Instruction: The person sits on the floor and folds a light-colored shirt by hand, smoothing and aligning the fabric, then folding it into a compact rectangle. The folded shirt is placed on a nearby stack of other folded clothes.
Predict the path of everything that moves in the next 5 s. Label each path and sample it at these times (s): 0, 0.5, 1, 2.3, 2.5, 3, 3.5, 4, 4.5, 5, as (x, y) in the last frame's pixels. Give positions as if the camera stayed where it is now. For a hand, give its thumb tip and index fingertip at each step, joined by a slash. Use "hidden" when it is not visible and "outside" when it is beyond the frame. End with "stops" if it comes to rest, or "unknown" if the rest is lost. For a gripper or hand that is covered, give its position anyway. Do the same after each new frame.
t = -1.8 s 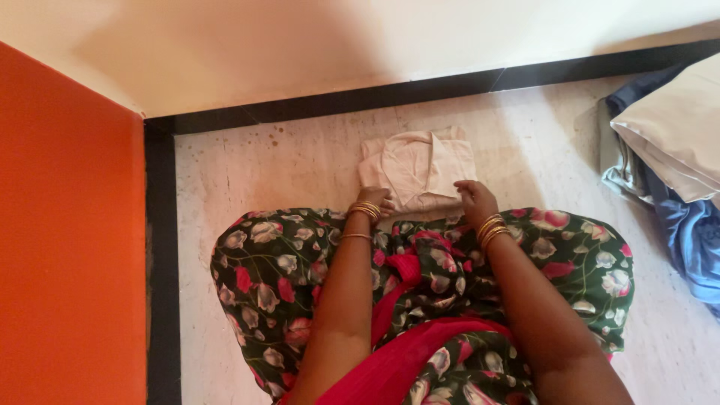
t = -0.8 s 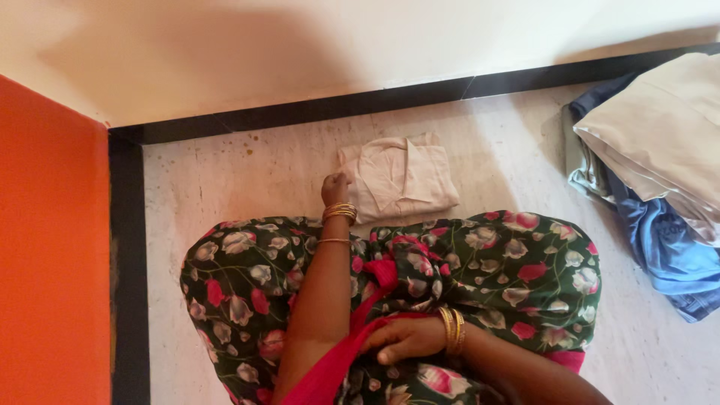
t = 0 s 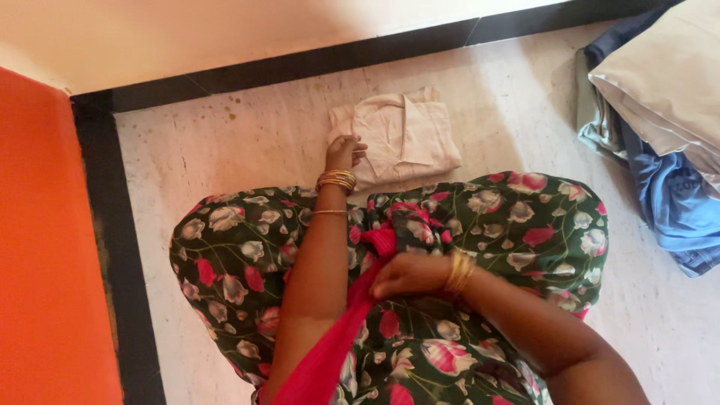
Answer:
folded cream collared shirt: (394, 139) (394, 139) (394, 139) (385, 145) (386, 145) (384, 147) (384, 146) (385, 144) (382, 140) (365, 35)
left hand: (355, 136)/(358, 138) (391, 162)/(371, 136) (394, 171)/(373, 142) (353, 146)/(341, 149) (354, 147)/(342, 150) (353, 148)/(346, 149) (353, 149)/(346, 148) (355, 149)/(347, 148) (356, 142)/(350, 135) (319, 117)/(302, 66)
right hand: (380, 294)/(374, 296) (399, 146)/(409, 122) (394, 156)/(404, 132) (422, 137)/(422, 146) (425, 137)/(422, 145) (426, 133)/(421, 145) (417, 138)/(417, 150) (426, 132)/(416, 140) (417, 150)/(412, 133) (446, 95)/(453, 61)

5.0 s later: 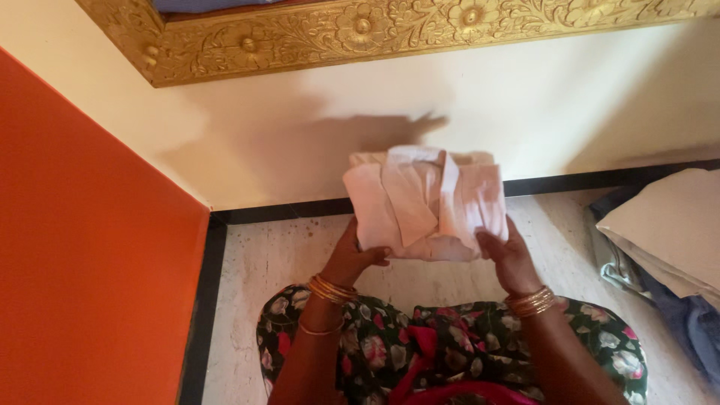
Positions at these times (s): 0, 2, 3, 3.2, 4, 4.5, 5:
cream trousers: (668, 227) (668, 227) (668, 227) (685, 219) (574, 230) (477, 244) (441, 250)
left hand: (384, 248)/(374, 212) (270, 34)/outside (395, 266)/(393, 249) (382, 261)/(375, 247) (392, 270)/(387, 254) (394, 280)/(390, 262) (401, 291)/(394, 255)

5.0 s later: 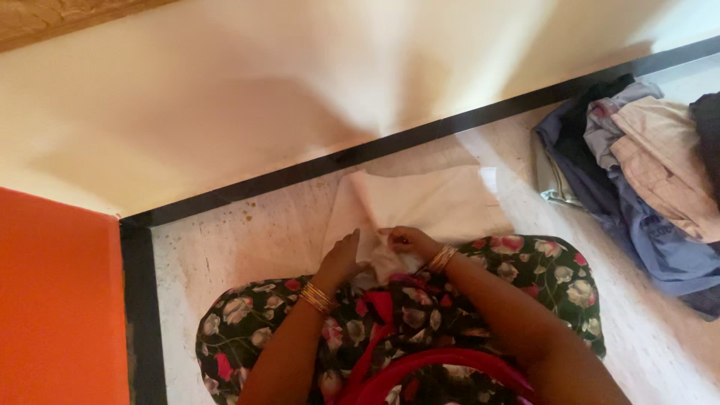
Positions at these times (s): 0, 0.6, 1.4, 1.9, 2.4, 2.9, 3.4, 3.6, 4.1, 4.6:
cream trousers: (405, 214) (408, 216) (381, 223) (375, 223) (378, 229) (366, 232) (316, 232) (305, 225) (316, 233) (289, 161)
left hand: (369, 266)/(356, 228) (369, 264)/(358, 230) (362, 232)/(360, 225) (388, 253)/(385, 238) (375, 256)/(355, 214) (336, 225)/(324, 207) (194, 229)/(187, 218) (154, 236)/(149, 226) (191, 221)/(189, 213) (155, 254)/(147, 246)
right hand: (394, 245)/(388, 235) (473, 204)/(500, 207) (372, 264)/(366, 253) (398, 234)/(391, 230) (410, 237)/(408, 234) (386, 252)/(382, 250) (397, 247)/(398, 244) (415, 213)/(421, 190) (402, 227)/(404, 212) (540, 117)/(540, 112)

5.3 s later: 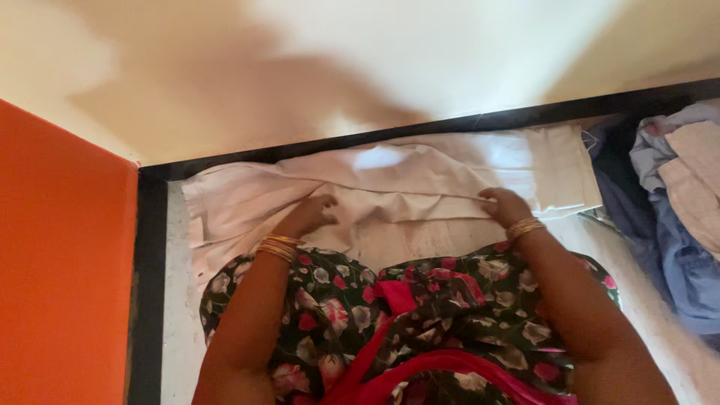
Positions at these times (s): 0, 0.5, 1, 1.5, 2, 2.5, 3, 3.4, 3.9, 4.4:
cream trousers: (388, 183) (396, 183) (396, 183) (381, 183) (388, 204) (390, 207) (387, 224) stops
left hand: (329, 219)/(326, 203) (380, 259)/(355, 220) (372, 244)/(356, 212) (369, 248)/(356, 216) (342, 259)/(330, 246) (364, 243)/(351, 229) (368, 241)/(353, 243) (338, 227)/(338, 214) (336, 221)/(337, 215) (334, 196)/(329, 195)
right hand: (483, 207)/(482, 194) (437, 239)/(430, 210) (437, 248)/(430, 214) (440, 250)/(430, 207) (427, 268)/(427, 246) (452, 257)/(455, 238) (457, 276)/(456, 266) (450, 253)/(445, 233) (462, 198)/(468, 179) (450, 221)/(445, 210)

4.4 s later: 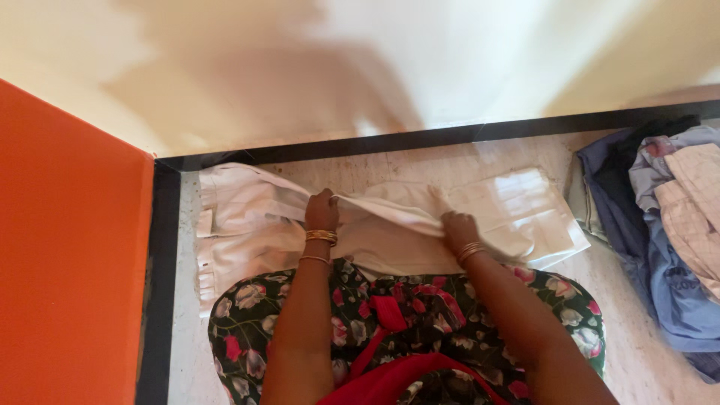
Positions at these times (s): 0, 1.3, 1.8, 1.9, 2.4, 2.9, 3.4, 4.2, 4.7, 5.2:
cream trousers: (385, 227) (406, 186) (387, 202) (386, 208) (385, 212) (378, 220) (376, 217) (380, 207) (381, 205) (387, 210)
left hand: (337, 198)/(333, 198) (227, 154)/(224, 150) (309, 234)/(308, 218) (311, 243)/(311, 220) (315, 257)/(312, 245) (324, 228)/(320, 209) (314, 216)/(296, 199) (347, 237)/(343, 221) (335, 178)/(332, 153) (365, 217)/(374, 215)
right hand: (449, 228)/(445, 217) (653, 143)/(661, 131) (485, 214)/(489, 205) (488, 227)/(491, 216) (507, 257)/(511, 248) (520, 205)/(516, 199) (522, 187)/(537, 182) (524, 181)/(539, 167) (482, 183)/(487, 164) (426, 208)/(416, 187)

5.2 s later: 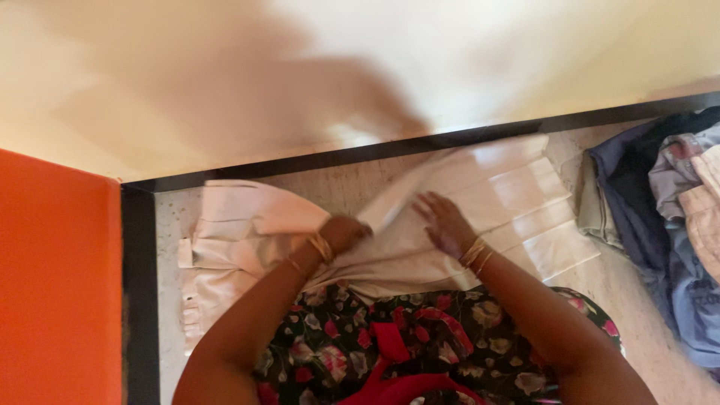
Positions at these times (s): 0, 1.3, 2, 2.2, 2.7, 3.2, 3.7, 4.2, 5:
cream trousers: (382, 231) (384, 259) (381, 262) (380, 263) (382, 214) (381, 216) (378, 221) (387, 228) (339, 244)
left hand: (359, 236)/(369, 234) (235, 303)/(232, 295) (302, 285)/(298, 250) (298, 271)/(294, 251) (310, 227)/(297, 198) (298, 245)/(298, 239) (289, 283)/(291, 268) (342, 279)/(340, 258) (350, 231)/(367, 236)
right hand: (426, 228)/(414, 206) (581, 244)/(568, 239) (548, 231)/(569, 216) (545, 233)/(562, 221) (555, 198)/(584, 179) (515, 217)/(513, 208) (574, 217)/(575, 217) (571, 214)/(567, 224) (408, 281)/(398, 265)

